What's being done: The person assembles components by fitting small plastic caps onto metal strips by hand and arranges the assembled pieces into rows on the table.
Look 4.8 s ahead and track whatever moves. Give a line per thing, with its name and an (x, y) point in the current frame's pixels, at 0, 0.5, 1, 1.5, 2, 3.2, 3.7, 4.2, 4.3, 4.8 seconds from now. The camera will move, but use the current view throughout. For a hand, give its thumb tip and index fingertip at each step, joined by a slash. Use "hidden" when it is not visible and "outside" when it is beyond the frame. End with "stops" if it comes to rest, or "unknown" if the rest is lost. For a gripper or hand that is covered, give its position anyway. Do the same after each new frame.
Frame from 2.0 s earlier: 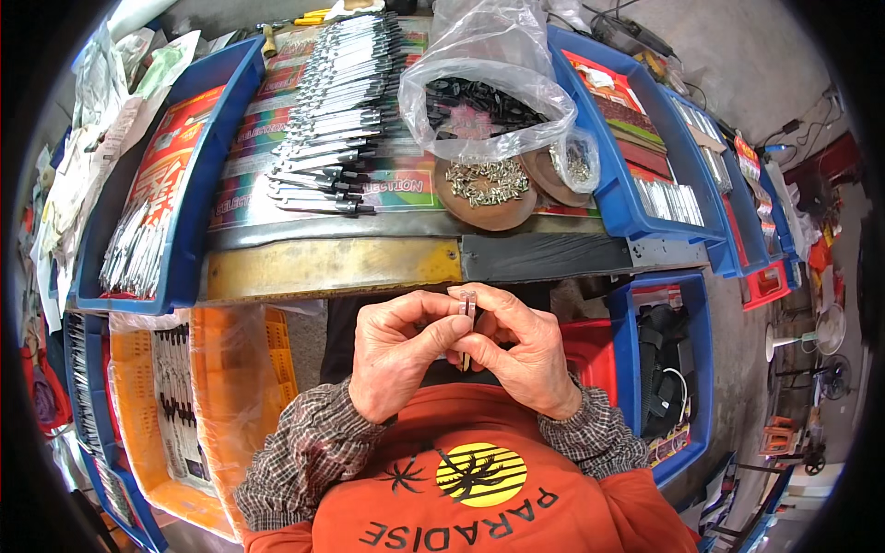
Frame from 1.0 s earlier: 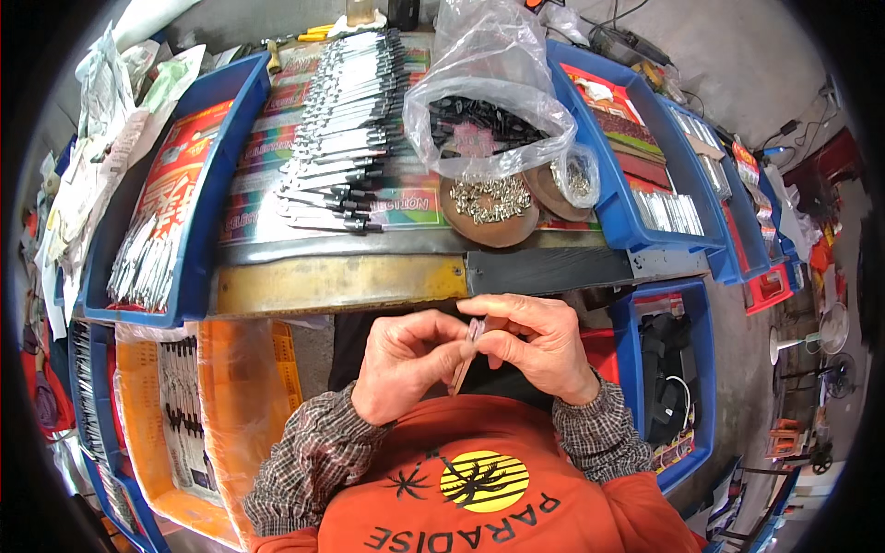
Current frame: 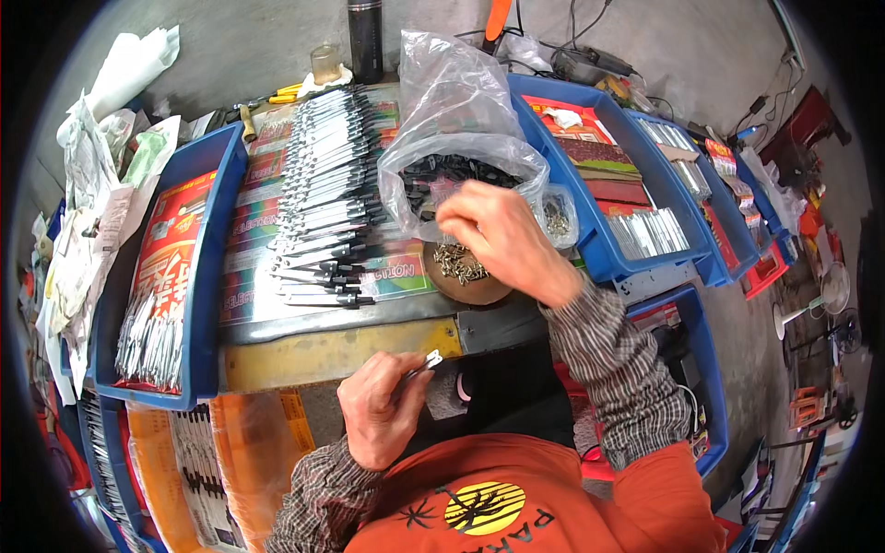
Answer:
silver metal strip: (420, 366) (406, 368) (410, 372) (413, 372) (412, 373) (448, 404) (458, 418) (458, 432) stops
black plastic cap: hidden hidden hidden hidden (461, 187) (472, 382) (470, 406) (474, 422) (476, 425) (473, 431)
left hand: (419, 373)/(418, 363) (405, 375)/(403, 362) (409, 376)/(409, 366) (411, 378)/(409, 369) (412, 382)/(409, 371) (440, 410)/(444, 397) (452, 422)/(453, 411) (453, 435)/(457, 424) (455, 438)/(459, 427) (460, 445)/(457, 432)
right hand: (444, 227)/(443, 221) (424, 204)/(418, 193) (452, 204)/(431, 194) (442, 205)/(441, 196) (454, 198)/(454, 186) (477, 383)/(466, 370) (473, 406)/(465, 398) (476, 430)/(469, 412) (477, 432)/(471, 415) (476, 438)/(470, 422)

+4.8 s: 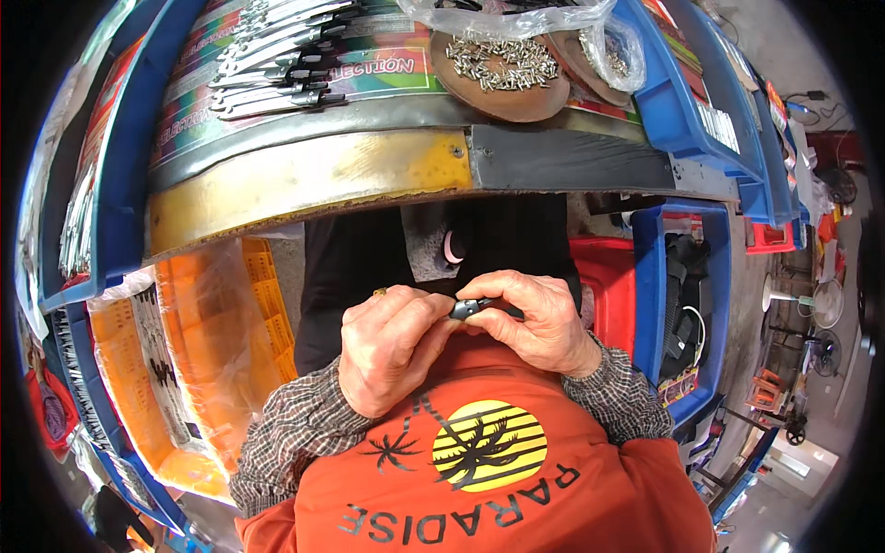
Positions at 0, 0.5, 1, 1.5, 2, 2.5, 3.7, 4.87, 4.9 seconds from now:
silver metal strip: (445, 317) (447, 322) (448, 315) (451, 294) (408, 249) (406, 246) (416, 263) (425, 262) (425, 263)
black plastic cap: (467, 308) (467, 314) (467, 309) (472, 287) (431, 240) (430, 237) (440, 252) (450, 251) (449, 252)
small silver rivet: hidden hidden hidden hidden hidden hidden hidden (496, 212) (486, 228)
left hand: (447, 325)/(446, 307) (446, 326)/(447, 312) (445, 321)/(447, 306) (441, 298)/(447, 282) (405, 262)/(403, 243) (400, 254)/(403, 236) (412, 267)/(414, 255) (419, 270)/(420, 255) (421, 272)/(422, 257)
right hand: (470, 318)/(465, 294) (467, 321)/(463, 303) (469, 315)/(465, 294) (475, 294)/(471, 266) (517, 128)/(537, 84) (513, 137)/(533, 94) (524, 133)/(532, 107) (504, 207)/(512, 192) (491, 222)/(500, 207)

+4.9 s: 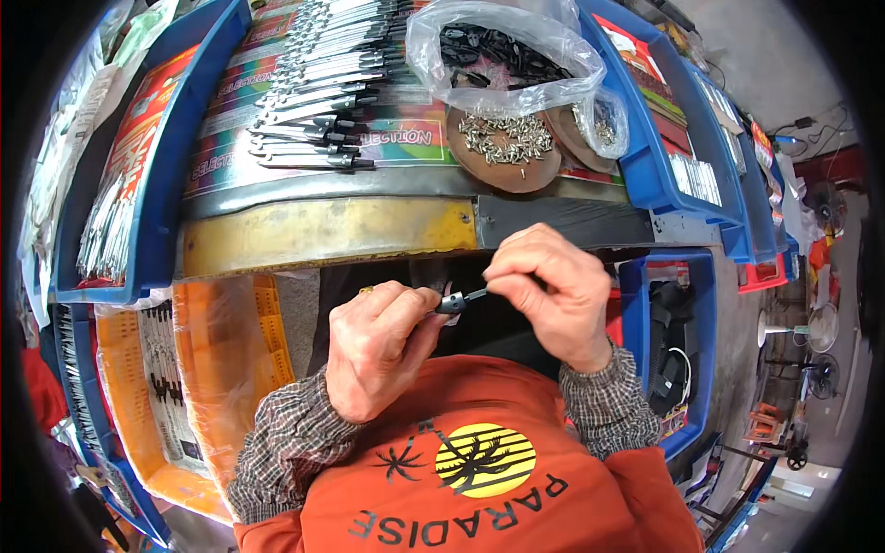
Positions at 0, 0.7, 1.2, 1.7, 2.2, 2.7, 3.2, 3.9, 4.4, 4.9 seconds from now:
black plastic cap: (455, 301) (458, 316) (460, 315) (462, 313) (462, 302) (461, 291) (439, 284) (452, 298) stops
small silver rivet: (487, 282) (459, 308) hidden hidden hidden hidden hidden hidden hidden hidden
small silver rivet: (524, 174) (524, 174) (524, 174) (524, 174) (524, 174) (524, 174) (518, 172) (476, 280) (461, 305) hidden
left hand: (430, 317)/(433, 304) (440, 329)/(445, 312) (433, 328)/(442, 310) (438, 325)/(451, 305) (440, 325)/(452, 305) (432, 308)/(441, 289) (414, 301)/(416, 286) (427, 319)/(424, 302) (437, 323)/(442, 305) (434, 320)/(439, 303)
right hand: (491, 277)/(499, 265) (467, 312)/(473, 298) (457, 332)/(462, 302) (466, 309)/(469, 300) (463, 304)/(452, 313) (516, 230)/(516, 216) (514, 200)/(526, 176) (484, 275)/(491, 266) (464, 309)/(473, 300) (471, 315)/(472, 296)

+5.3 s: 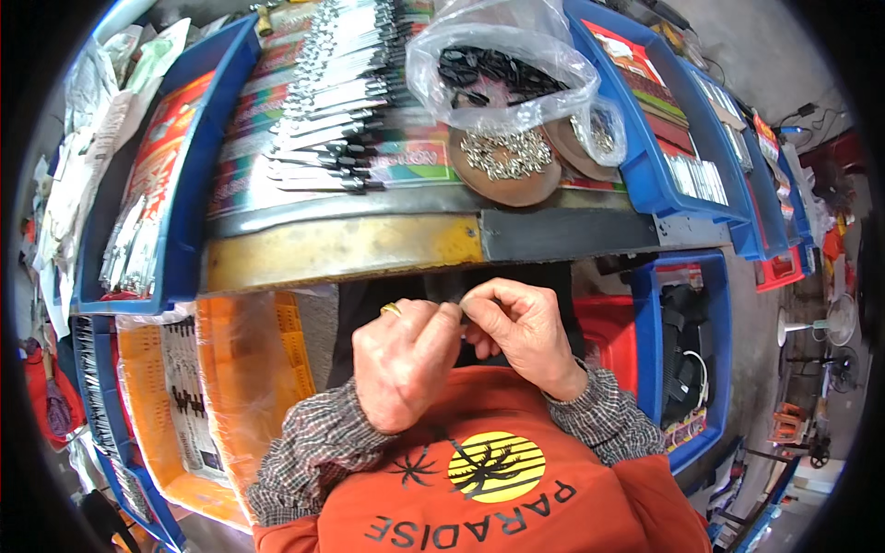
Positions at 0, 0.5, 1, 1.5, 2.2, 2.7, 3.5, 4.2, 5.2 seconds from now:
black plastic cap: (463, 311) (462, 309) (461, 307) (454, 306) (338, 182) (351, 180) hidden hidden hidden
left hand: (446, 330)/(453, 311) (444, 326)/(450, 306) (448, 317)/(451, 302) (439, 315)/(442, 301) (313, 196)/(319, 178) (326, 179)/(334, 165) (208, 204)/(214, 189) (156, 229)/(167, 219) (143, 239)/(144, 231)
right hand: (465, 303)/(460, 308) (458, 300)/(455, 309) (470, 287)/(460, 295) (457, 291)/(450, 295) (472, 273)/(466, 262) (474, 273)/(466, 265) (489, 268)/(481, 264) (477, 271)/(471, 269) (591, 250)/(590, 247)

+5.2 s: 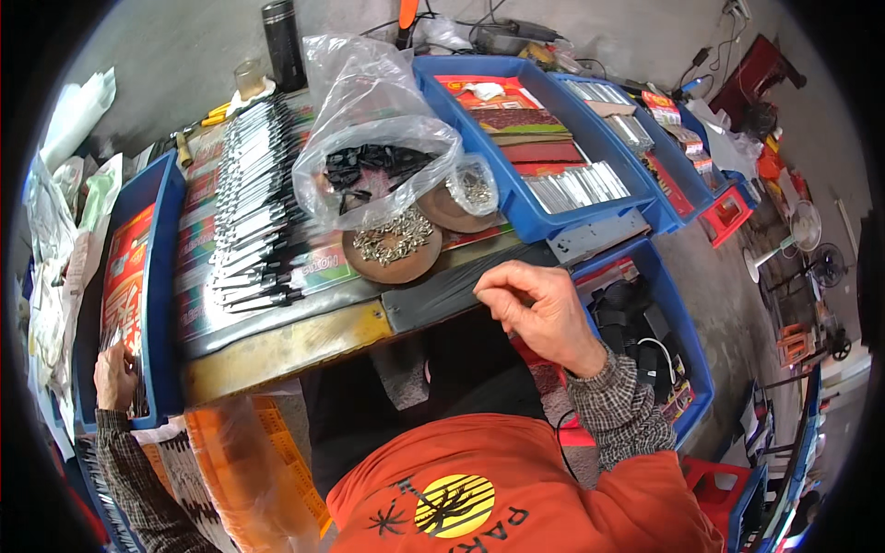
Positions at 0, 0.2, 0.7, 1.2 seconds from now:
left hand: (122, 365)/(122, 358) (121, 369)/(120, 365) (113, 356)/(110, 355) (114, 354)/(110, 339)
right hand: (484, 294)/(484, 292) (541, 229)/(540, 225) (540, 177)/(535, 171) (522, 188)/(515, 174)

